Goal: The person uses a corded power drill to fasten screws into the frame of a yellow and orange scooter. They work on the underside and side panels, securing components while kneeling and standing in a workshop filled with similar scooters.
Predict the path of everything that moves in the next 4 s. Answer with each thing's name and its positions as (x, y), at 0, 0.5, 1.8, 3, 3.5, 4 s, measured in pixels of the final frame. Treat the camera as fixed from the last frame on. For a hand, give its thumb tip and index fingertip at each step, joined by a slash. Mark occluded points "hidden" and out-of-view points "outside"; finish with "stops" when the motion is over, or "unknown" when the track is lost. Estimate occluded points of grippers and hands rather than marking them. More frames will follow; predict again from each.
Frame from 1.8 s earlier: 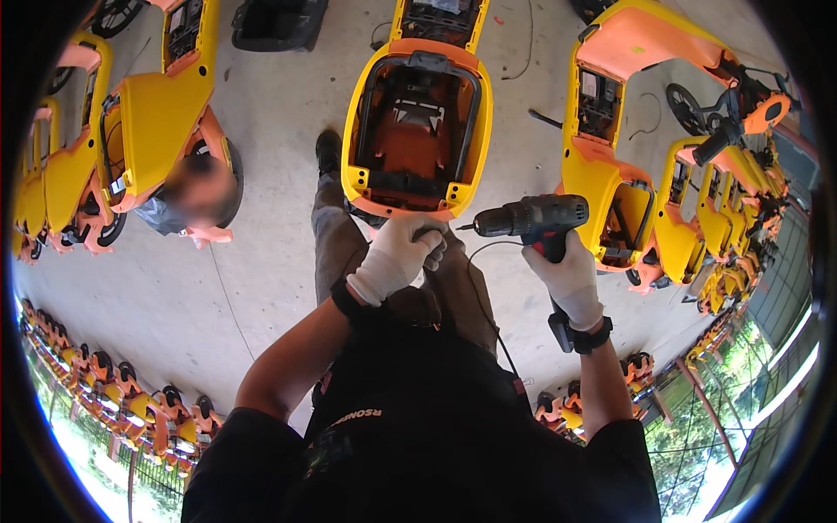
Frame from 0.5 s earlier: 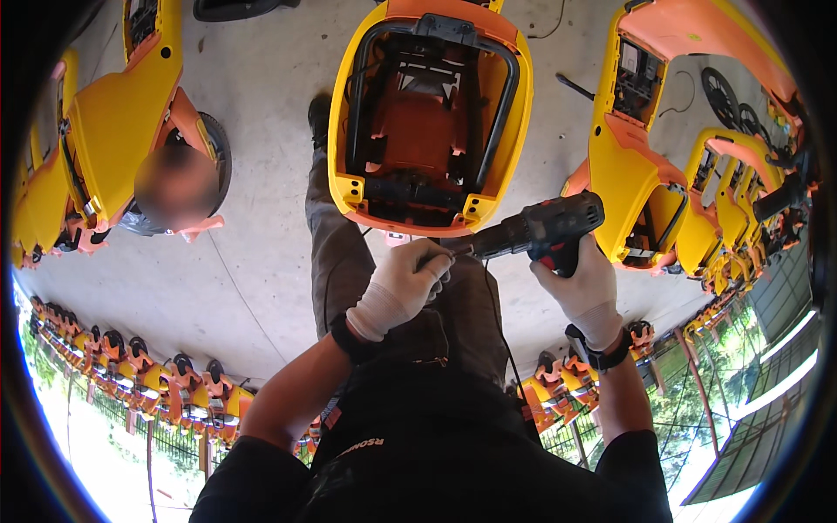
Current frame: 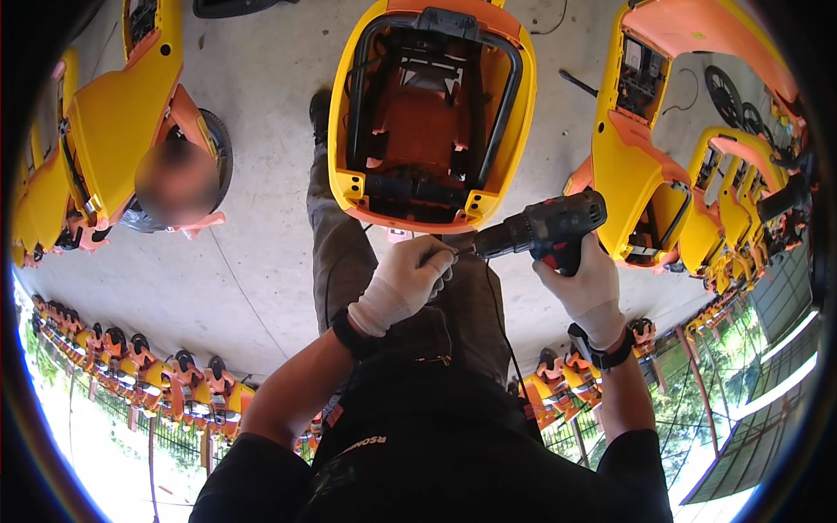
blue and black power drill: (549, 228) (551, 229) (504, 191) (440, 92) stops
left hand: (449, 254)/(452, 264) (449, 258)/(451, 261) (386, 244)/(403, 243) (349, 149)/(372, 152) (350, 148)/(380, 142) (349, 149)/(378, 140)
right hand: (541, 263)/(568, 240) (541, 266)/(568, 242) (503, 236)/(535, 211) (459, 128)/(485, 98) (459, 123)/(484, 94) (454, 121)/(478, 89)

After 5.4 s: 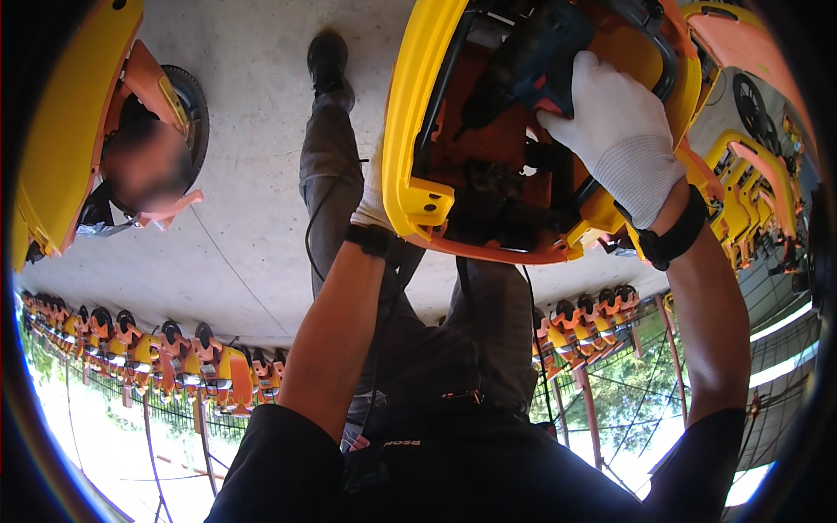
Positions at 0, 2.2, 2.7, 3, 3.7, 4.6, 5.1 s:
blue and black power drill: (531, 65) (517, 62) (514, 60) (509, 58) (500, 63) (555, 80) (689, 229)
left hand: (393, 125)/(424, 121) (390, 128)/(425, 122) (390, 131)/(425, 125) (390, 131)/(425, 124) (395, 129)/(429, 124) (371, 141)/(390, 141) (385, 158)/(369, 144)
right hand: (554, 109)/(587, 81) (544, 97)/(573, 69) (540, 93)/(570, 65) (541, 90)/(563, 66) (537, 85)/(553, 61) (605, 131)/(614, 95) (667, 270)/(674, 256)

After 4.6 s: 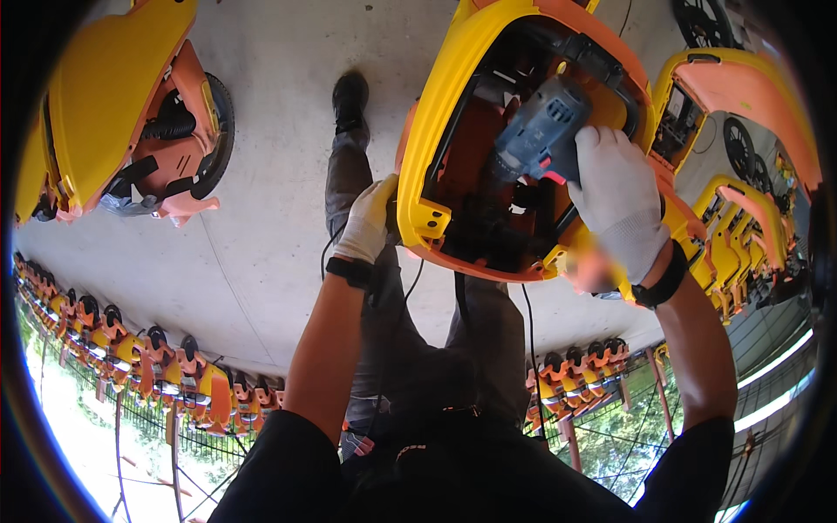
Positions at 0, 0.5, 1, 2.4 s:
blue and black power drill: (541, 131) (660, 258) (593, 306) hidden
left hand: (388, 172)/(403, 175) (402, 183)/(389, 172) (353, 139)/(332, 130) outside
right hand: (580, 172)/(588, 142) (640, 295)/(647, 284) (579, 328)/(585, 319) (467, 442)/(472, 445)

